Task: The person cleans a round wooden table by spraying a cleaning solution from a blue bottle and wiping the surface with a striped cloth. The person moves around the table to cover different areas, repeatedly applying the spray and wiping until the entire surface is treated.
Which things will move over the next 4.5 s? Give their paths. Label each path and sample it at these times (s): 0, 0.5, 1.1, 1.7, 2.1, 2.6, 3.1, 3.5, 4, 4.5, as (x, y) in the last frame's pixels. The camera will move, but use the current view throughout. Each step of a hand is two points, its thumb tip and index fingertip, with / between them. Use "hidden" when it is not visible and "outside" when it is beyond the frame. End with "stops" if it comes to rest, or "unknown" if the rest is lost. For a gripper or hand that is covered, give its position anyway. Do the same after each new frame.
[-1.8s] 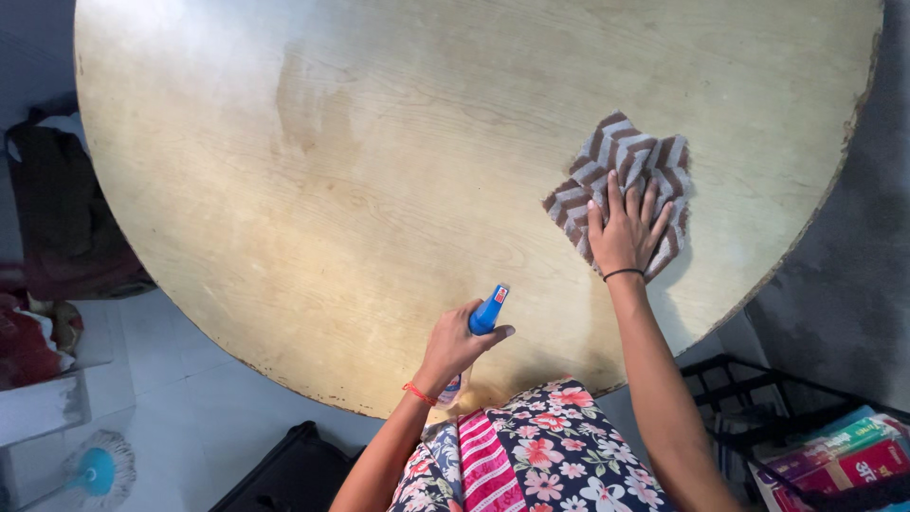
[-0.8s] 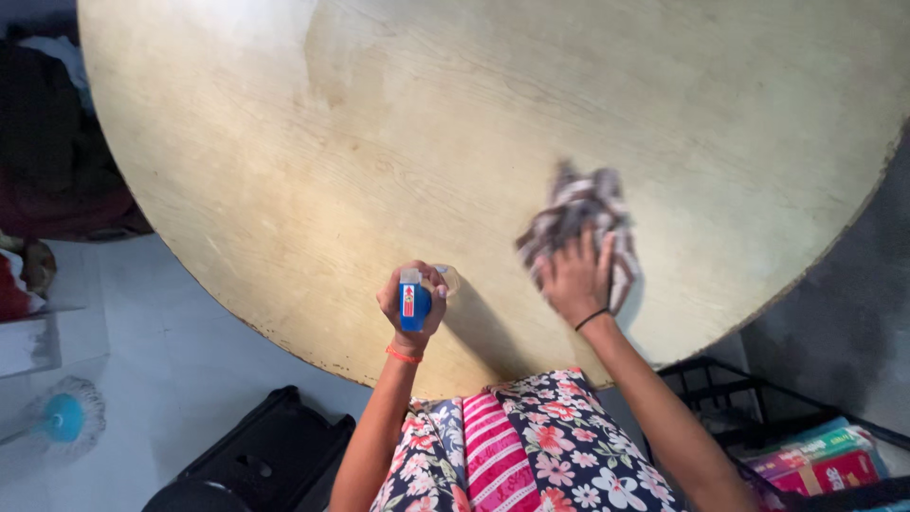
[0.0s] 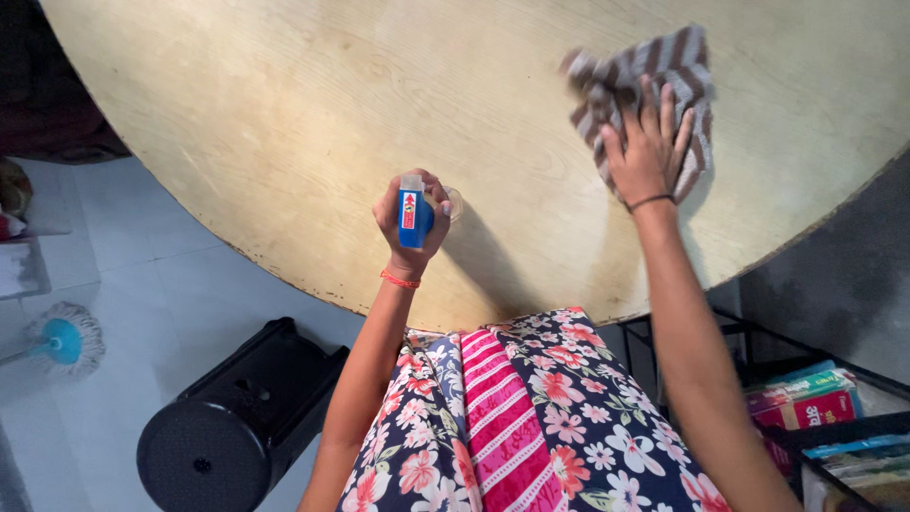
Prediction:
spray bottle with blue head: (418, 212) (414, 214) (345, 256) (377, 297) (418, 327) (471, 293) (482, 245) (484, 231) (484, 225) (498, 208)
brown and white zigzag striped cloth: (643, 114) (579, 96) (525, 152) (581, 200) (581, 244) (638, 224) (671, 149) (599, 42) (693, 27) (750, 119)
left hand: (445, 197)/(430, 184) (440, 201)/(423, 183) (365, 236)/(350, 226) (397, 283)/(381, 273) (439, 314)/(426, 303) (493, 286)/(486, 272) (504, 231)/(492, 218) (509, 214)/(493, 200) (506, 208)/(486, 193) (523, 191)/(504, 175)
right hand: (592, 143)/(611, 132) (546, 141)/(558, 120) (470, 192)/(486, 169) (516, 223)/(537, 206) (548, 272)/(559, 242) (593, 244)/(616, 219) (597, 175)/(619, 149) (538, 93)/(549, 55) (639, 53)/(660, 14) (696, 143)/(709, 103)

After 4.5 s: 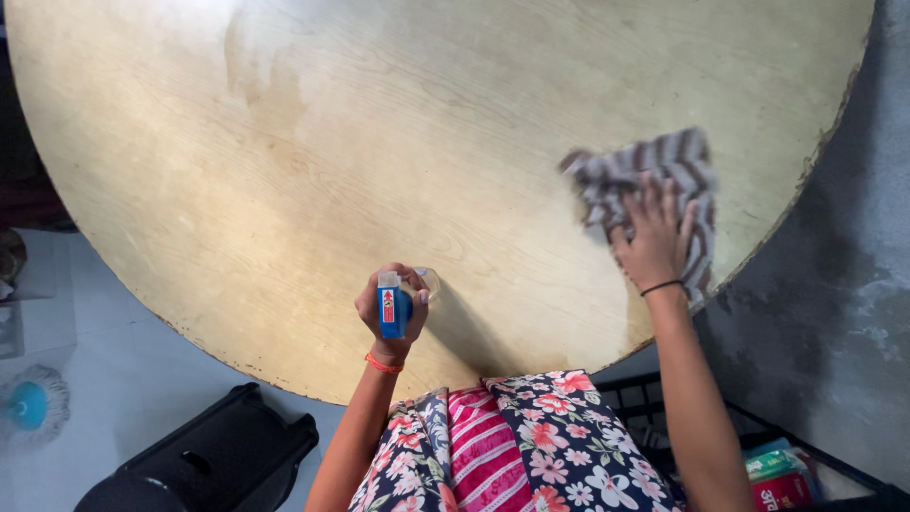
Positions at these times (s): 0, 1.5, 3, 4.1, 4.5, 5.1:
spray bottle with blue head: (401, 302) (397, 298) (414, 290) (410, 292) (410, 294) (418, 280)
brown and white zigzag striped cloth: (648, 210) (470, 205) (700, 200) (648, 121) (621, 224) (633, 260)
left hand: (424, 286)/(406, 272) (422, 283)/(408, 268) (439, 278)/(423, 256) (435, 279)/(420, 259) (435, 280)/(420, 259) (445, 269)/(433, 247)
right hand: (604, 231)/(614, 196) (454, 224)/(449, 203) (659, 182)/(713, 160) (621, 123)/(643, 91) (580, 227)/(611, 196) (596, 274)/(618, 243)

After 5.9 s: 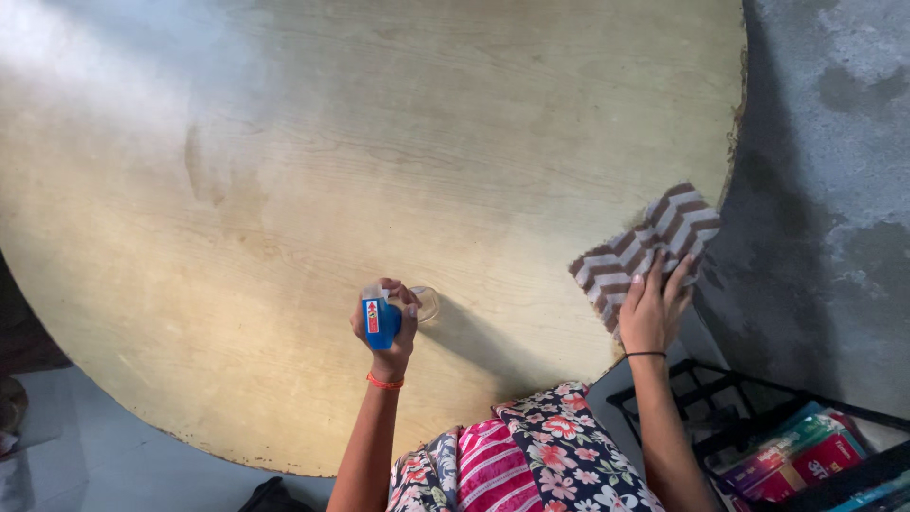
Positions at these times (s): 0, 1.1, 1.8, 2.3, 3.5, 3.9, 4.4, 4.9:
spray bottle with blue head: (390, 314) (510, 315) (515, 315) (519, 327) (525, 320) (536, 318) (541, 319) (549, 323)
brown and white zigzag striped cloth: (647, 257) (640, 277) (652, 252) (624, 303) (647, 229) (672, 168) (648, 228) (664, 155)
left hand: (413, 298)/(397, 284) (528, 312)/(525, 291) (536, 315)/(530, 291) (535, 328)/(534, 302) (545, 327)/(539, 299) (560, 323)/(553, 297) (570, 322)/(559, 297) (579, 333)/(569, 310)
right hand: (639, 274)/(661, 248) (627, 298)/(646, 273) (662, 271)/(690, 252) (614, 323)/(641, 297) (638, 251)/(662, 227) (688, 169)/(702, 156) (621, 234)/(647, 205) (649, 128)/(679, 101)

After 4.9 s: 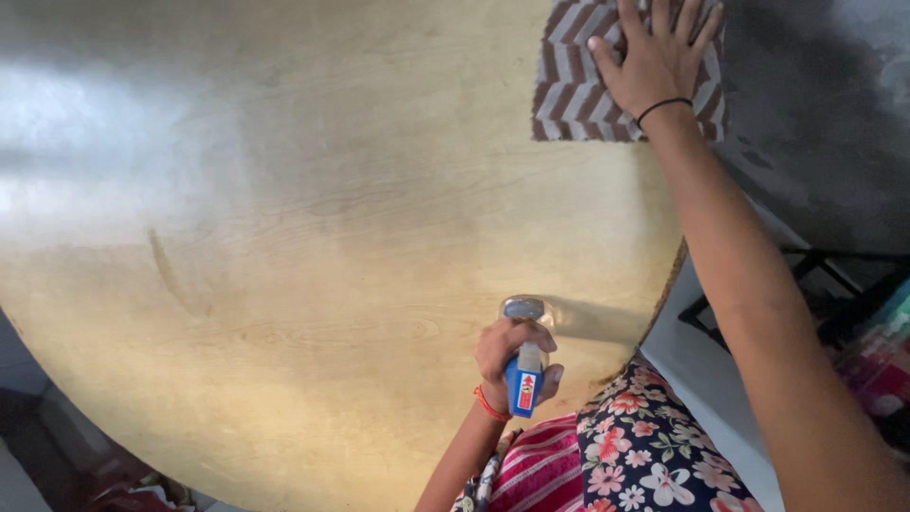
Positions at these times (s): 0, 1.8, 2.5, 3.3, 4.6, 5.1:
spray bottle with blue head: (525, 358) (535, 334) (508, 339) (534, 342) (377, 365) (377, 354)
brown and white zigzag striped cloth: (628, 65) outside (653, 200) (635, 136) (462, 262) (438, 164)
left hand: (563, 359)/(544, 336) (575, 339)/(558, 318) (542, 332)/(526, 317) (558, 331)/(544, 309) (393, 355)/(370, 347) (384, 333)/(362, 329)
right hand: (595, 42)/outside outside (659, 217)/(704, 187) (585, 139)/(622, 88) (436, 291)/(425, 250) (415, 188)/(394, 152)

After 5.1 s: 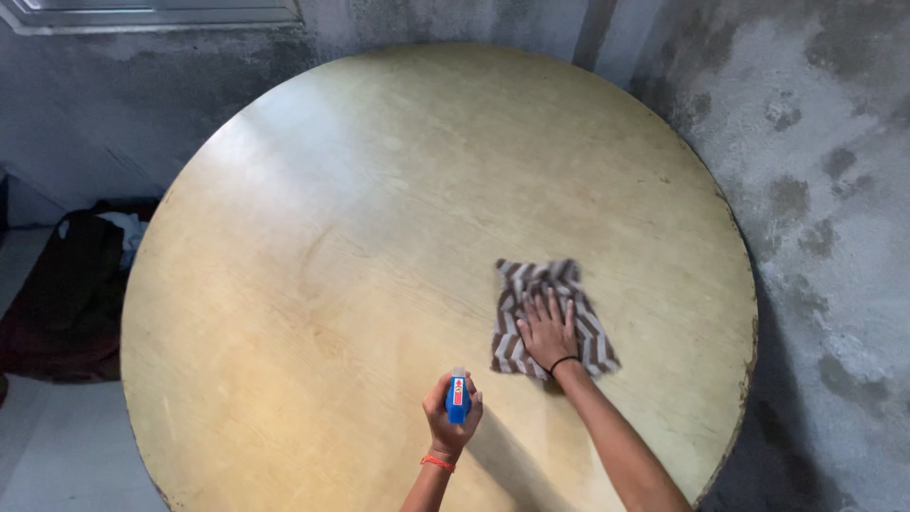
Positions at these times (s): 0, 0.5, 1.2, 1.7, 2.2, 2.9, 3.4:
spray bottle with blue head: (459, 398) (446, 374) (497, 328) (545, 267) (537, 291) (520, 343) (502, 263)
brown and white zigzag striped cloth: (549, 320) (554, 247) (646, 247) (675, 290) (679, 303) (567, 195) (587, 146)
left hand: (477, 387)/(467, 371) (464, 359)/(453, 347) (514, 321)/(504, 309) (564, 257)/(545, 240) (557, 284)/(545, 276) (537, 330)/(526, 309) (518, 252)/(494, 230)
right hand: (522, 322)/(526, 293) (538, 254)/(534, 227) (620, 239)/(642, 217) (652, 274)/(684, 257) (654, 290)/(686, 270) (539, 216)/(536, 188) (552, 149)/(568, 117)

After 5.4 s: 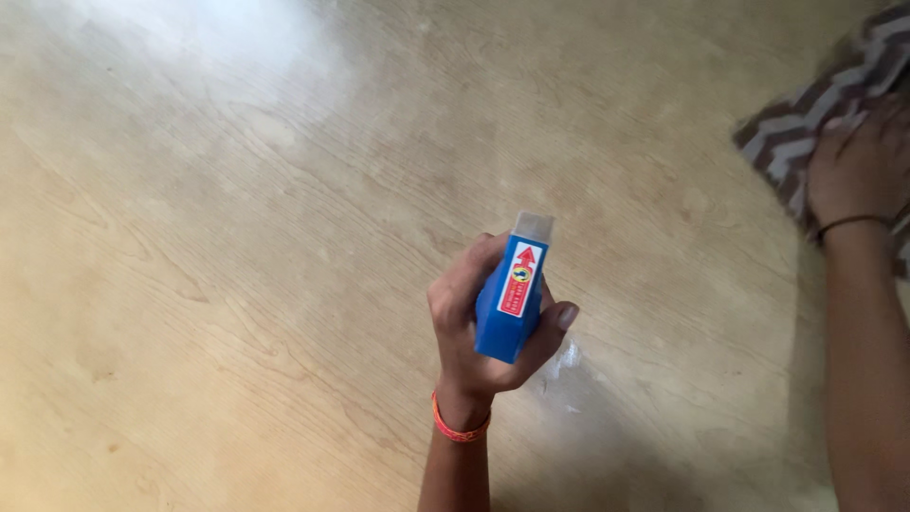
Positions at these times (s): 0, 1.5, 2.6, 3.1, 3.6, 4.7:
spray bottle with blue head: (520, 306) (551, 313) (541, 289) (515, 289) (480, 356) outside
brown and white zigzag striped cloth: (839, 135) (747, 91) hidden (830, 84) (605, 231) (731, 444)
left hand: (570, 301)/(532, 243) (591, 312)/(553, 253) (580, 283)/(541, 232) (561, 285)/(514, 227) (527, 352)/(496, 316) outside
right hand: (835, 118)/(891, 90) (722, 93)/(747, 44) unknown

